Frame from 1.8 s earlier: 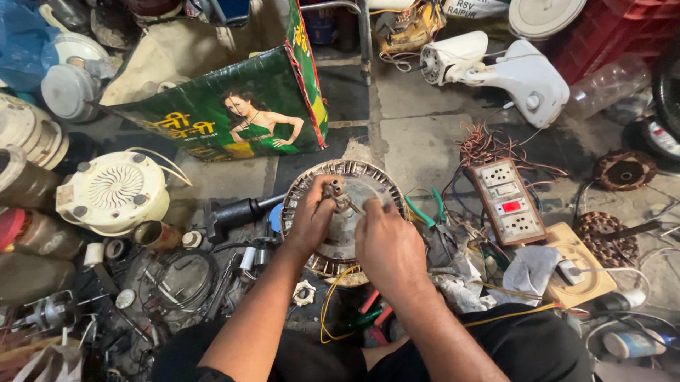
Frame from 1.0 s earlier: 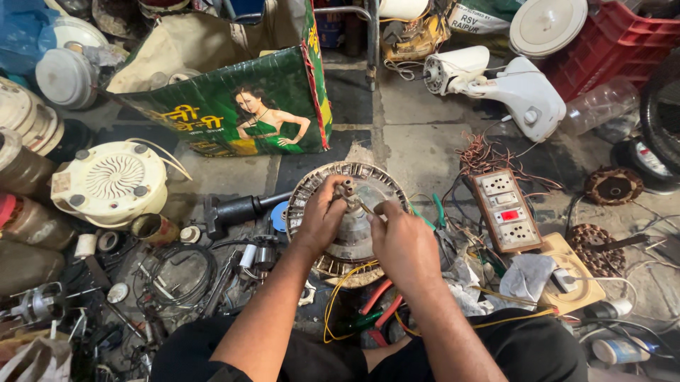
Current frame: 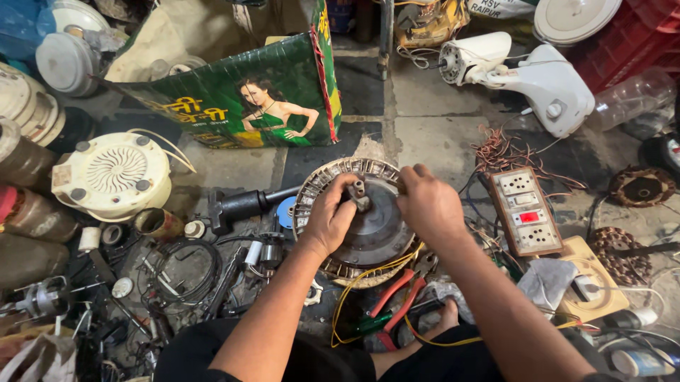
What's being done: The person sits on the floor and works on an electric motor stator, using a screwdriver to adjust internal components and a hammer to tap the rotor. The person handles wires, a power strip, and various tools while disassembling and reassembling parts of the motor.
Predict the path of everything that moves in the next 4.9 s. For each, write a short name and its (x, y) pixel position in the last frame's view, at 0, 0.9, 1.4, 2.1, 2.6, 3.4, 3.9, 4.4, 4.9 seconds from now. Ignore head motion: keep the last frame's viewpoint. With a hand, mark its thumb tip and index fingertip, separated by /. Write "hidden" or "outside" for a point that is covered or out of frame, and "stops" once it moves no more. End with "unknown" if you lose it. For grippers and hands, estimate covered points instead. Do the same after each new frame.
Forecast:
round ceiling fan motor: (357, 218) (372, 216) (378, 215) (376, 214) (374, 215) (371, 216) (365, 217) stops
small yellow tester screwdriver: (397, 185) (409, 198) (392, 237) (407, 233) (382, 237) (386, 216) (383, 219) stops
right hand: (405, 199)/(410, 187) (391, 217)/(398, 208) (394, 250)/(389, 224) (401, 239)/(398, 225) (380, 245)/(381, 234) (392, 229)/(389, 221) (389, 228)/(397, 229) (383, 225)/(392, 225) (380, 228)/(388, 228)

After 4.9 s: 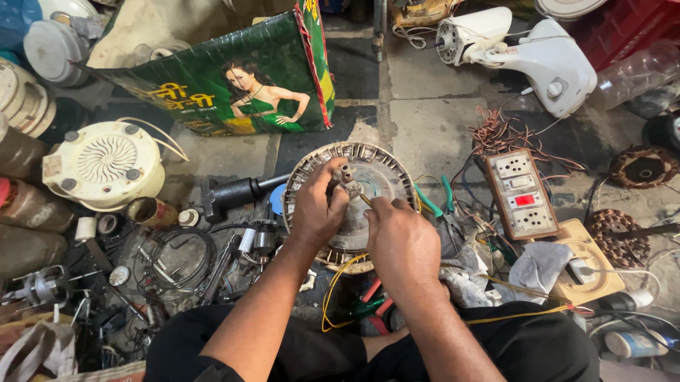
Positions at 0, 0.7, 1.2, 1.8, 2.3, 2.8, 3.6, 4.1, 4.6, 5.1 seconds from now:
round ceiling fan motor: (351, 204) (347, 203) (349, 202) (350, 197) (350, 198) (350, 200) (348, 193) (351, 192) (351, 194) (338, 196)
small yellow tester screwdriver: (367, 202) (383, 192) (382, 178) (413, 199) (370, 213) (371, 212) (375, 207) (381, 212) (376, 202) (387, 212)
left hand: (337, 188)/(342, 160) (345, 194)/(346, 170) (365, 201)/(350, 166) (361, 199)/(342, 180) (358, 194)/(344, 187) (358, 196)/(345, 187) (354, 193)/(358, 182) (352, 197)/(351, 191) (348, 199)/(353, 182) (348, 200)/(343, 193)
right hand: (368, 214)/(376, 214) (367, 194)/(363, 193) (368, 187)/(371, 187) (412, 215)/(421, 189) (375, 227)/(378, 209) (381, 220)/(381, 211) (391, 209)/(390, 201) (386, 211)/(393, 193) (387, 206)/(392, 196) (397, 216)/(406, 197)

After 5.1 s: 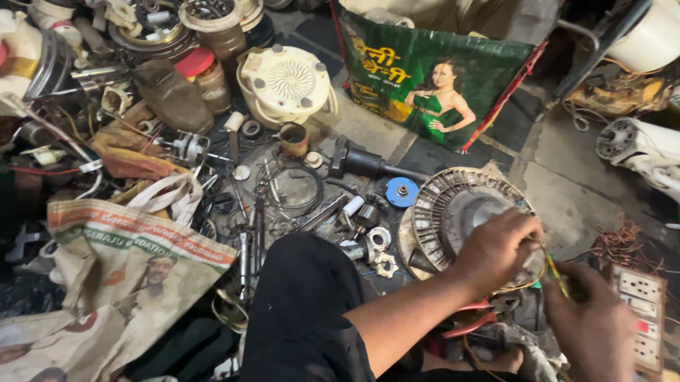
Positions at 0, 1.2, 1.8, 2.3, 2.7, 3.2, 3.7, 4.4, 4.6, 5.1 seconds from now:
round ceiling fan motor: (474, 228) (488, 235) (488, 235) (488, 235) (488, 235) (491, 234) (490, 236) (479, 235) stops
small yellow tester screwdriver: (557, 274) outside outside outside outside outside outside hidden hidden hidden
yellow test wire: (504, 310) (504, 310) outside outside (483, 268) (483, 241) (483, 190) (496, 265) (506, 278) outside
left hand: (536, 244)/(538, 235) (323, 183)/(318, 173) outside (523, 351)/(525, 338) (448, 248)/(458, 260) (456, 241)/(456, 243) (464, 191)/(461, 195) (448, 256)/(448, 256) (457, 271)/(460, 275) (553, 358)/(558, 369)
right hand: (550, 281)/(564, 270) (476, 353)/(482, 340) outside (537, 355)/(507, 341) (568, 281)/(569, 281) (539, 289)/(573, 268) (497, 317)/(538, 292) outside outside outside

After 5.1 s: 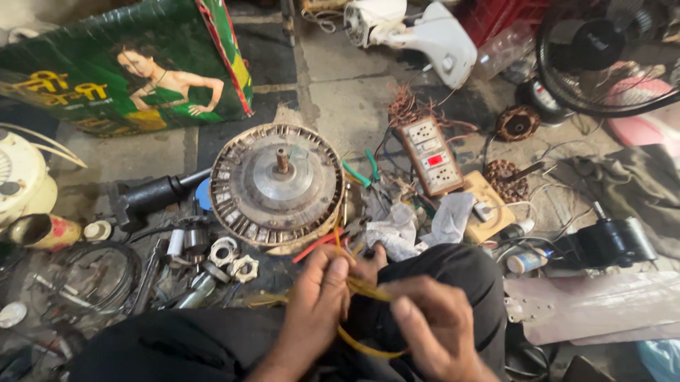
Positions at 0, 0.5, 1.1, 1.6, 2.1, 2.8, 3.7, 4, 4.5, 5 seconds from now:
yellow test wire: (359, 289) (310, 302) (262, 291) (239, 315) (279, 288) (236, 291) (232, 287) (231, 270) (196, 266) (287, 255)
grey-white cloth rag: (450, 218) (450, 218) (450, 218) (450, 218) (429, 210) (461, 183) (452, 197) stops
left hand: (333, 261)/(345, 263) (218, 260)/(229, 258) (196, 247)/(210, 249) (221, 291)/(238, 290) (196, 299)/(213, 290) (142, 291)/(153, 285) (150, 265)/(145, 259) (155, 263)/(154, 256) (181, 262)/(186, 256) (280, 232)/(283, 230)
right hand: (411, 300)/(398, 294) (416, 368)/(401, 343) (403, 193)/(384, 216) (346, 253)/(339, 238) (507, 125)/(508, 128) (659, 21)/outside (446, 115)/(452, 111) (425, 112)/(431, 112) (415, 116)/(420, 113) (282, 254)/(280, 250)

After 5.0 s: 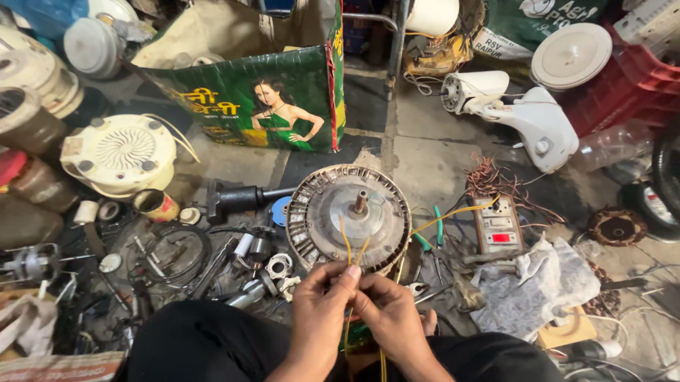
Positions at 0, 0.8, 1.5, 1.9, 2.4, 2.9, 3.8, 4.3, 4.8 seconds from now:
yellow test wire: (351, 297) (378, 311) (378, 310) (379, 309) (376, 311) (385, 310) (356, 302) (275, 314) (258, 345)
left hand: (351, 274)/(353, 273) (355, 257)/(352, 254) (357, 254)/(351, 252) (356, 252)/(352, 251) (355, 253)/(351, 250) (356, 252)/(350, 251) (352, 261)/(361, 265) (263, 265)/(273, 269) (236, 268)/(246, 273)
right hand: (346, 295)/(344, 289) (419, 239)/(418, 231) (418, 239)/(416, 232) (422, 238)/(419, 230) (422, 235)/(421, 227) (423, 244)/(419, 239) (372, 280)/(375, 269) (485, 206)/(508, 184) (497, 201)/(512, 202)

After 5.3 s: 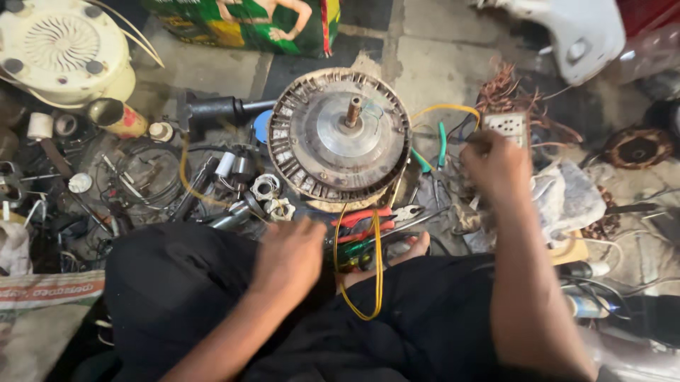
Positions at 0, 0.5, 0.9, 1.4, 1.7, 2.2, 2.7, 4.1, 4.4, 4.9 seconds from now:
yellow test wire: (367, 308) (441, 223) (378, 195) stops
large green-handled screwdriver: (367, 244) (358, 228) (381, 231) (465, 77) (456, 62) (471, 69) (484, 91) (473, 90) (479, 72) (451, 88)
left hand: (315, 239)/(315, 234) (327, 224)/(313, 215) (401, 233)/(387, 189) (385, 157)/(391, 147) (391, 157)/(393, 147) (389, 158)/(390, 151) (391, 161)/(390, 154) (385, 184)/(384, 168) (390, 172)/(389, 155) (391, 164)/(388, 155)
right hand: (466, 146)/(474, 137) (484, 198)/(486, 187) (371, 226)/(385, 193) (582, 13)/(474, 52) (589, 5)/(455, 45) (615, 13)/(460, 77) (624, 34)/(474, 92) (567, 15)/(460, 90) outside/(503, 17) outside

